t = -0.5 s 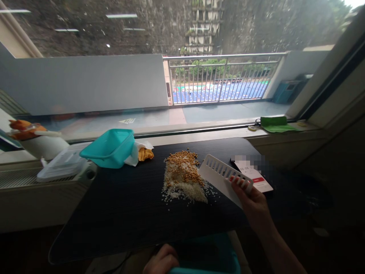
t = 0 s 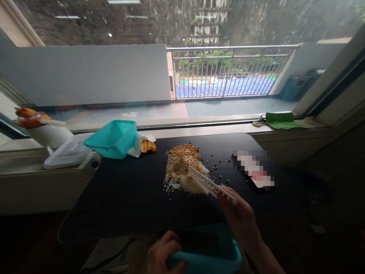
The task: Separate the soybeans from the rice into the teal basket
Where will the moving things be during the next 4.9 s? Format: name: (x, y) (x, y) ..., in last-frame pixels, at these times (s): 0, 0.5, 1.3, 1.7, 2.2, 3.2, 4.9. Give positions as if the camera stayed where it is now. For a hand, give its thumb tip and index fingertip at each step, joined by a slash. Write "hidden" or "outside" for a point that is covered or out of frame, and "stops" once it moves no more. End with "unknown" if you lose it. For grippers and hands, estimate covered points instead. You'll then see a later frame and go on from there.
white slotted plastic scraper: (212, 186) (337, 227) (311, 195) (312, 198) (322, 208) (349, 218) (330, 214)
teal plastic basket: (204, 251) (279, 249) (277, 250) (264, 249) (265, 249) (299, 257) (297, 259)
left hand: (180, 258)/(182, 263) (247, 249)/(255, 254) (243, 254)/(250, 258) (236, 253)/(240, 258) (236, 253)/(242, 258) (264, 255)/(269, 261) (261, 261)/(267, 267)
right hand: (221, 196)/(215, 188) (349, 237)/(352, 238) (317, 199)/(319, 201) (321, 205)/(325, 207) (334, 215)/(338, 216) outside (349, 216)/(346, 216)

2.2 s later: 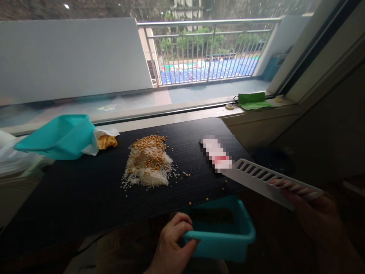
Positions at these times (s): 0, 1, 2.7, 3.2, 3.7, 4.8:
white slotted plastic scraper: (270, 184) (291, 190) (278, 188) (245, 182) (238, 186) (222, 157)
teal plastic basket: (218, 229) (245, 231) (243, 234) (231, 231) (226, 234) (212, 232)
left hand: (192, 237)/(195, 241) (216, 235)/(219, 240) (213, 240)/(216, 245) (201, 239)/(205, 243) (198, 241)/(200, 246) (186, 244)/(189, 248)
right hand: (278, 189)/(282, 190) (306, 196)/(304, 192) (291, 188)/(290, 188) (259, 180)/(256, 180) (252, 186)/(249, 184) (229, 164)/(222, 159)

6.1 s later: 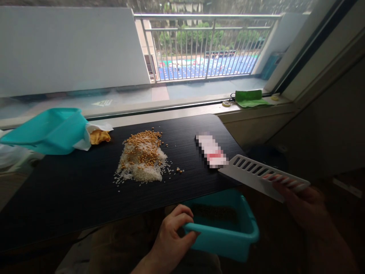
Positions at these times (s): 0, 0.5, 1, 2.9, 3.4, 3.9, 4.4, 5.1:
white slotted plastic scraper: (262, 177) (259, 181) (213, 167) (153, 164) (157, 167) (151, 175) (146, 185) (167, 167)
teal plastic basket: (220, 225) (221, 224) (200, 229) hidden (147, 241) (135, 245) (129, 246) (134, 247)
left hand: (194, 230)/(197, 235) (195, 231)/(198, 234) (172, 241)/(175, 246) unknown
right hand: (272, 180)/(272, 180) (271, 185)/(268, 185) (223, 170)/(221, 167) (159, 161)/(162, 160) (162, 165)/(164, 163) (156, 175)/(158, 173) (153, 183)/(154, 181) (171, 167)/(174, 164)

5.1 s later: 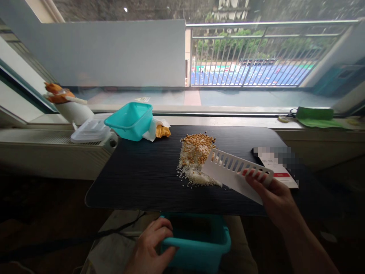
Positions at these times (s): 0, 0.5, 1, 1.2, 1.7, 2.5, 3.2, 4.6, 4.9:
white slotted plastic scraper: (237, 174) (234, 175) (217, 188) (214, 202) (229, 184) (229, 180) (226, 195) (249, 168) (243, 172)
teal plastic basket: (195, 241) (196, 241) (202, 243) (196, 242) (200, 242) (198, 241) (199, 241) (206, 237) (213, 240)
left hand: (170, 243)/(172, 248) (172, 243)/(175, 247) (174, 244)/(177, 249) (171, 241)/(173, 247) (173, 243)/(178, 246) (173, 242)/(177, 246) (173, 242)/(177, 248) (180, 244)/(184, 246) (184, 245)/(188, 248)
right hand: (247, 176)/(243, 173) (245, 177)/(241, 174) (230, 189)/(224, 188) (228, 200)/(221, 199) (240, 187)/(237, 184) (240, 182)/(236, 180) (239, 198)/(234, 195) (262, 168)/(258, 166) (256, 173)/(253, 171)

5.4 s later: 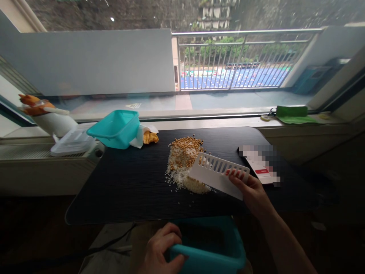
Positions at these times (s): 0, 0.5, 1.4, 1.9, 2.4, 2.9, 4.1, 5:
white slotted plastic scraper: (219, 174) (244, 183) (244, 178) (239, 183) (234, 197) (193, 211) (228, 178) (229, 180)
teal plastic basket: (206, 247) (219, 249) (220, 250) (216, 251) (206, 248) (182, 249) (200, 248) (208, 251)
left hand: (178, 253)/(183, 256) (187, 256)/(193, 258) (189, 255)/(196, 259) (186, 255)/(193, 260) (177, 252)/(180, 258) (159, 252)/(159, 258) (172, 253)/(176, 257) (179, 253)/(185, 257)
right hand: (231, 175)/(228, 173) (257, 185)/(254, 182) (255, 178)/(254, 176) (253, 182)/(250, 179) (249, 194)/(244, 194) (208, 210)/(200, 209) (240, 179)/(237, 177) (241, 181)/(238, 178)

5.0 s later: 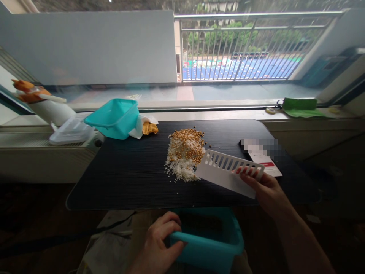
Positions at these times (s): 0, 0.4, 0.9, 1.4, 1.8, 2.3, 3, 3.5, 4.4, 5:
white slotted plastic scraper: (229, 172) (231, 183) (237, 176) (229, 179) (226, 184) (217, 188) (226, 170) (220, 165) (218, 175) (214, 177)
teal plastic basket: (205, 238) (206, 238) (206, 238) (205, 239) (201, 238) (199, 238) (201, 233) (202, 233) (199, 235) (193, 237)
left hand: (177, 239)/(183, 244) (178, 240)/(183, 244) (178, 240)/(184, 244) (177, 240)/(182, 244) (174, 241)/(177, 246) (173, 242)/(176, 247) (175, 237)/(178, 241) (174, 238)/(179, 241) (172, 239)/(176, 243) (168, 238)/(172, 242)
right hand: (242, 173)/(239, 171) (246, 184)/(241, 181) (249, 176)/(244, 174) (244, 180)/(239, 177) (240, 185)/(234, 182) (231, 195)/(224, 190) (239, 171)/(234, 168) (231, 165)/(228, 162) (231, 175)/(225, 172) (226, 179)/(222, 176)

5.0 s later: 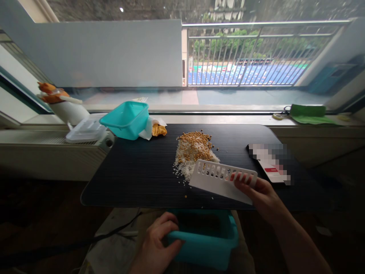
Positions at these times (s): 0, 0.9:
white slotted plastic scraper: (223, 180) (244, 190)
right hand: (236, 181)/(231, 178) (259, 193)/(253, 190)

